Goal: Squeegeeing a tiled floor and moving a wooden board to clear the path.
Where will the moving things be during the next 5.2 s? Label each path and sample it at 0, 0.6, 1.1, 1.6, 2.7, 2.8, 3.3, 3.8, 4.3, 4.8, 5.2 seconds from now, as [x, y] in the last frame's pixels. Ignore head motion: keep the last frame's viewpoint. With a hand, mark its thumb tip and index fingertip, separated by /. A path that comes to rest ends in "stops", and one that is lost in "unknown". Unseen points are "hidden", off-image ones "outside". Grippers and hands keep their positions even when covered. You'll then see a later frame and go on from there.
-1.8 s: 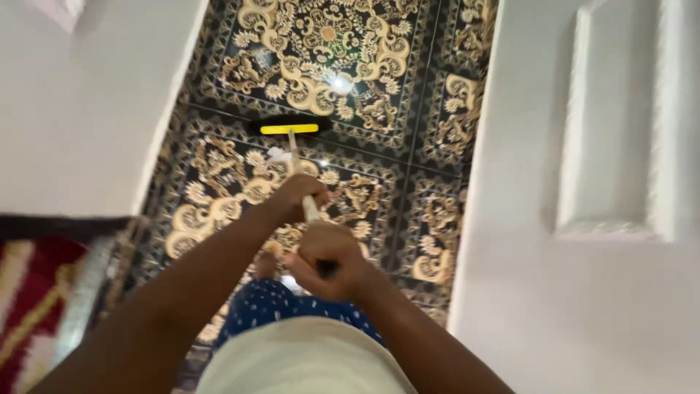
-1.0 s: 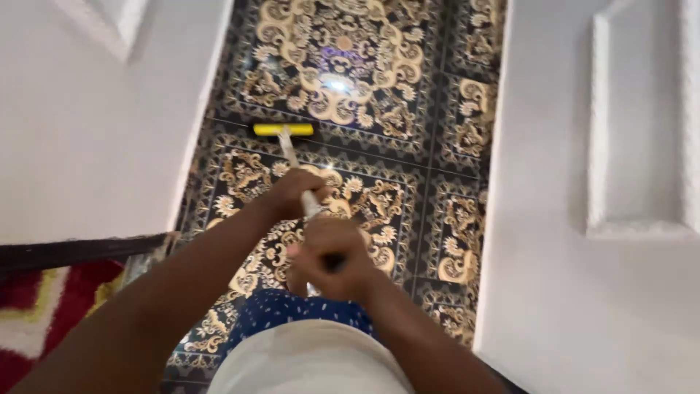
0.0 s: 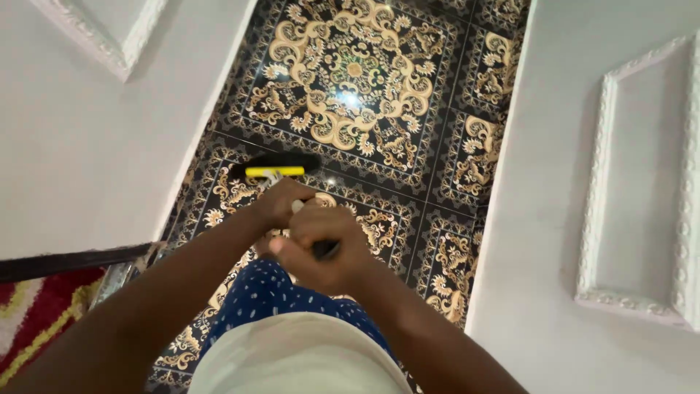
long-handled broom with yellow and black head: [275, 171] [267, 180] [265, 151] [276, 120] [300, 163] [312, 147] [306, 177] [317, 170] [363, 145] [378, 142] [366, 151]
left hand: [315, 223]/[309, 213] [323, 221]/[312, 216] [327, 206]/[308, 213] [313, 196]/[300, 201] [329, 221]/[318, 217] [328, 226]/[311, 224] [324, 249]/[326, 232] [348, 246]/[339, 240] [368, 217]/[349, 212] [368, 207]/[356, 205] [378, 219]/[380, 214]
right hand: [279, 246]/[317, 263] [286, 226]/[320, 247] [287, 237]/[312, 267] [255, 247]/[286, 262] [281, 257]/[313, 283] [276, 253]/[302, 275] [301, 234]/[315, 275] [336, 230]/[349, 278] [331, 230]/[349, 262] [331, 219]/[350, 243] [397, 177]/[407, 214]

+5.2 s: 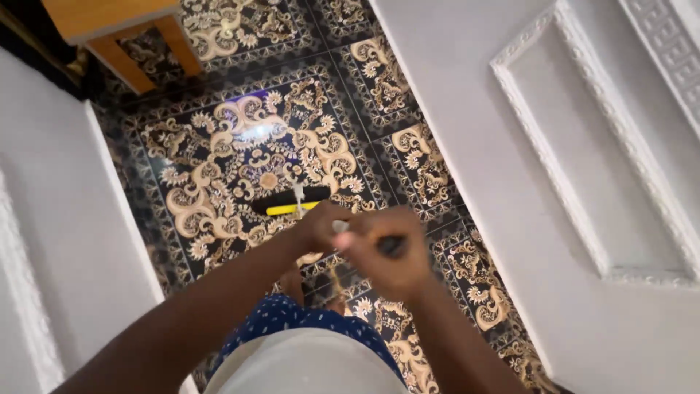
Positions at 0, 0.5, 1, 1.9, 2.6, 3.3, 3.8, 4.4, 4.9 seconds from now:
long-handled broom with yellow and black head: [293, 207] [285, 149] [320, 136] [348, 113] [345, 90] [357, 101] [360, 84] [357, 61] [348, 60]
left hand: [353, 240]/[352, 232] [346, 203]/[328, 210] [356, 188]/[344, 190] [373, 157]/[358, 165] [369, 153]/[356, 158] [389, 151]/[378, 154] [403, 113]/[388, 126] [411, 107]/[395, 123] [386, 132]/[375, 138]
right hand: [343, 245]/[380, 269] [314, 244]/[349, 265] [337, 211]/[369, 224] [378, 154]/[400, 173] [360, 151]/[380, 174] [387, 139]/[412, 157] [438, 78]/[465, 108] [430, 106]/[457, 127] [377, 154]/[402, 161]

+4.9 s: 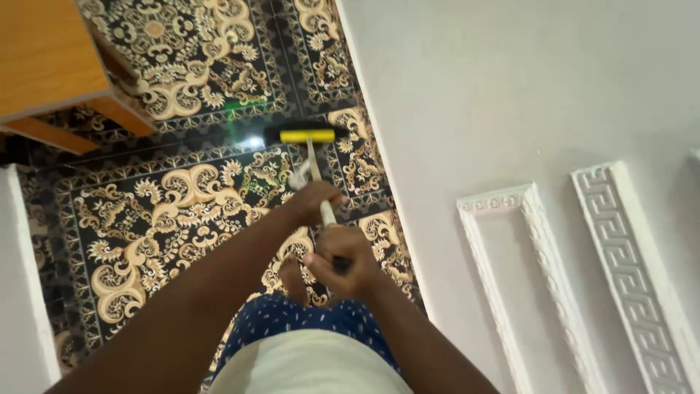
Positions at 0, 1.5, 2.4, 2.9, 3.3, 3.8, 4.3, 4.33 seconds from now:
long-handled broom with yellow and black head: [307, 136] [271, 136] [252, 124] [246, 137] [251, 162] [240, 136] [268, 162] [270, 162]
left hand: [347, 205]/[336, 206] [325, 193]/[315, 190] [304, 176]/[286, 187] [299, 176]/[288, 180] [325, 196]/[312, 198] [313, 177]/[301, 184] [328, 207]/[319, 201] [328, 203]/[318, 200]
right hand: [311, 258]/[338, 269] [290, 239]/[321, 249] [248, 251]/[291, 251] [253, 239]/[278, 244] [286, 230]/[307, 260] [279, 228]/[313, 239] [291, 240]/[326, 256] [292, 242]/[328, 256]

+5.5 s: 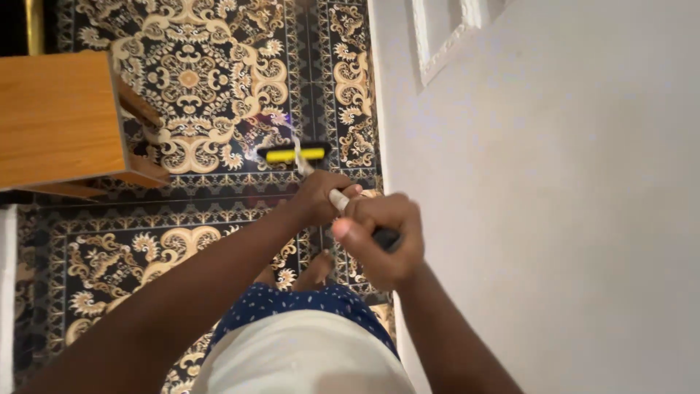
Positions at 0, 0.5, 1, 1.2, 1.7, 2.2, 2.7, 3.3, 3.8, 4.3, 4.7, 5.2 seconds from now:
long-handled broom with yellow and black head: [295, 154] [297, 123] [303, 161] [305, 133] [314, 182] [304, 192] [306, 148] [306, 168] [285, 198] [287, 151] [280, 152] [262, 171]
left hand: [361, 194]/[341, 204] [339, 194]/[322, 200] [350, 211]/[336, 212] [352, 203]/[335, 208] [363, 228]/[354, 219] [373, 229]/[362, 227] [349, 210]/[331, 214] [347, 220]/[329, 222] [363, 217]/[352, 221] [357, 193]/[341, 205] [320, 206]/[305, 213] [312, 210]/[301, 210]
right hand: [340, 228]/[361, 255] [297, 260]/[330, 273] [324, 258]/[351, 275] [315, 259]/[344, 274] [351, 237]/[377, 257] [370, 240]/[395, 268] [317, 259]/[345, 275] [310, 262]/[341, 276] [376, 224]/[401, 251] [345, 251]/[365, 279] [274, 270]/[306, 284] [270, 252]/[300, 275]

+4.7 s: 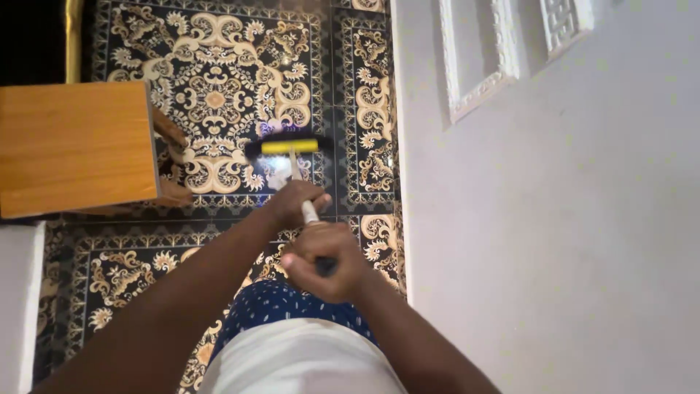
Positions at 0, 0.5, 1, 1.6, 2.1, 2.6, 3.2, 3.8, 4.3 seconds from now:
long-handled broom with yellow and black head: [290, 147] [275, 165] [267, 169] [275, 104] [342, 196] [367, 213] [397, 174] [386, 174] [405, 256]
left hand: [330, 200]/[314, 207] [322, 204]/[311, 204] [330, 203]/[317, 202] [352, 142]/[343, 141] [494, 169]/[470, 158] [574, 150]/[539, 150] [601, 80]/[593, 62] [572, 79]/[578, 39] [445, 89]/[436, 52]
right hand: [286, 259]/[318, 274] [284, 241]/[313, 265] [316, 218]/[349, 242] [362, 146]/[359, 166] [689, 66]/[640, 117] outside [686, 10]/[692, 12] [626, 18]/[673, 8] [541, 57]/[582, 33]

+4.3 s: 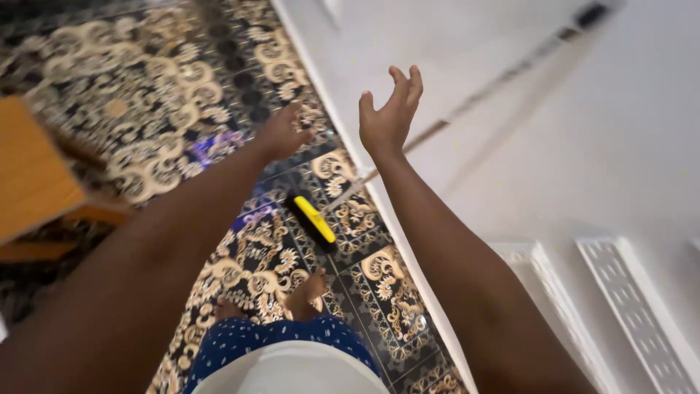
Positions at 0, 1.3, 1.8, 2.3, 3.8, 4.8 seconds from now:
small square wooden side table: [33, 170] [33, 170] outside [79, 245] [65, 272] [67, 299]
left hand: [314, 133]/[299, 100] [24, 320]/outside [23, 310]/[14, 307] [57, 291]/[35, 292] [39, 320]/[44, 326] [39, 343]/[39, 348]
right hand: [367, 94]/[393, 67] [150, 240]/[165, 220] [141, 219]/[160, 204] [168, 218]/[189, 196] [164, 225]/[184, 236] [158, 251]/[172, 254]

